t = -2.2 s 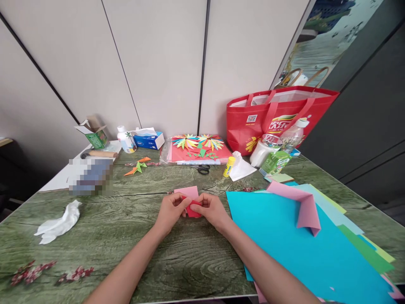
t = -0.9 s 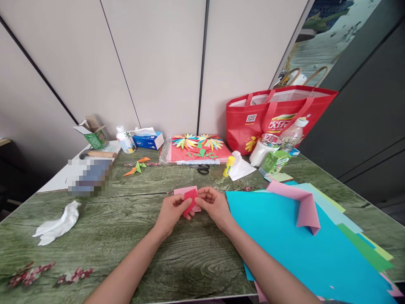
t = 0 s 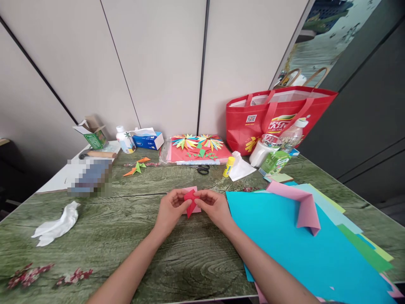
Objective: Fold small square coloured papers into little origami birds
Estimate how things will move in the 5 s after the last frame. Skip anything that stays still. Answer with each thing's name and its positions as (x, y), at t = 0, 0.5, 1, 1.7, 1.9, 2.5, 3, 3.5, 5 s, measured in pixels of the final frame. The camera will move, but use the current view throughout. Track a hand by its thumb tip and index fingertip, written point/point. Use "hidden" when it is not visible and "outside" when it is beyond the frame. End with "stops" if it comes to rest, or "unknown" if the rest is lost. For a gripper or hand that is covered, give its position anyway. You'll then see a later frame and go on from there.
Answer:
red origami paper: (190, 203) (191, 203) (191, 204) (190, 194) (192, 192) (190, 192) (191, 193) stops
left hand: (192, 201)/(190, 195) (192, 201)/(191, 199) (191, 201)/(190, 198) (191, 203)/(195, 201) (192, 201)/(190, 196) (193, 200)/(190, 195) (194, 202)/(192, 197) (192, 200)/(192, 199) (194, 200)/(193, 206)

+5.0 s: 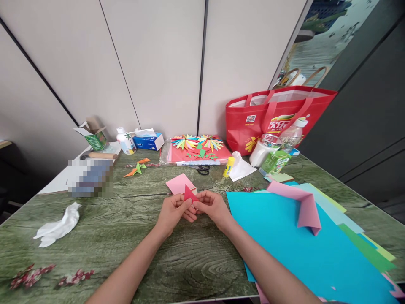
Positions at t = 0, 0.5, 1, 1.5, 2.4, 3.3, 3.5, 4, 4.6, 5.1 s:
red origami paper: (189, 195) (190, 195) (188, 197) (186, 199) (189, 208) (192, 205) (193, 207) (190, 199) (191, 197) (193, 198)
left hand: (195, 200)/(193, 206) (195, 200)/(195, 205) (194, 201)/(192, 204) (190, 200)/(188, 198) (193, 207)/(192, 206) (194, 204)/(194, 195) (195, 206)/(194, 196) (193, 202)/(190, 195) (195, 200)/(192, 203) (192, 199)/(191, 205)
right hand: (194, 203)/(195, 201) (194, 204)/(194, 202) (194, 204)/(195, 202) (195, 202)/(192, 200) (194, 204)/(194, 212) (194, 200)/(192, 207) (193, 203)/(194, 211) (194, 199)/(194, 203) stops

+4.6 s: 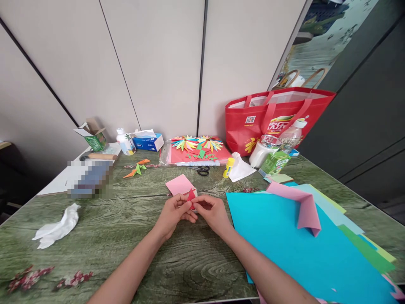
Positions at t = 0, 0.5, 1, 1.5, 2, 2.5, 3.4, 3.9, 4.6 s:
right hand: (195, 204)/(191, 203) (197, 204)/(194, 202) (196, 204)/(194, 203) (198, 202)/(195, 201) (197, 203)/(197, 199) (195, 203)/(195, 198) (194, 204)/(195, 199) (195, 203)/(195, 200) (198, 200)/(197, 197)

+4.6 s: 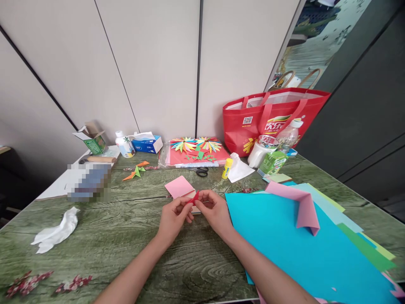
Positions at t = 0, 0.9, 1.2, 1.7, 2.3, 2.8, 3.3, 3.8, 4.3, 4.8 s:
left hand: (194, 205)/(194, 202) (193, 206)/(195, 201) (193, 202)/(195, 202) (190, 202)/(186, 197) (190, 203)/(188, 200) (193, 205)/(190, 199) (191, 205)/(189, 202) (188, 204)/(189, 208) (188, 202)/(189, 204) (190, 203)/(191, 203)
right hand: (196, 201)/(196, 198) (197, 200)/(198, 195) (195, 201)/(195, 197) (196, 202)/(195, 199) (193, 205)/(192, 202) (195, 203)/(193, 203) (194, 206)/(192, 206) (194, 206)/(191, 206) (195, 206)/(192, 203) (193, 205)/(194, 199)

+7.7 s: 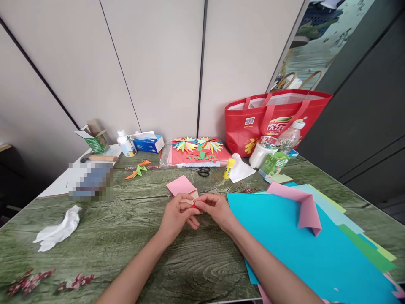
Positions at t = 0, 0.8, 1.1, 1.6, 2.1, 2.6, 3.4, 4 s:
red origami paper: (196, 204) (196, 208) (196, 196) (198, 197) (184, 188) (167, 175) stops
left hand: (199, 207)/(192, 200) (197, 205)/(196, 216) (191, 197)/(193, 209) (195, 203)/(194, 215) (183, 195)/(184, 206) (173, 191)/(167, 172) (178, 197)/(184, 192) (177, 199)/(180, 192)
right hand: (196, 203)/(195, 203) (195, 201)/(195, 204) (195, 207)/(195, 195) (195, 206)/(196, 200) (195, 204)/(196, 196) (197, 206)/(192, 205) (196, 207)/(191, 207) (198, 202)/(195, 201)

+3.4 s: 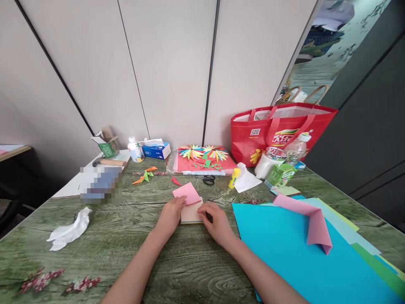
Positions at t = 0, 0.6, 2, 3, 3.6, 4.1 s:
small pink paper square: (187, 194) (192, 199) (198, 203) (199, 209) stops
left hand: (184, 204)/(190, 198) (184, 205)/(187, 199) (195, 206)/(189, 195) stops
right hand: (202, 215)/(197, 214) (205, 210)/(201, 208) (203, 209)/(205, 197) (202, 209)/(201, 205) stops

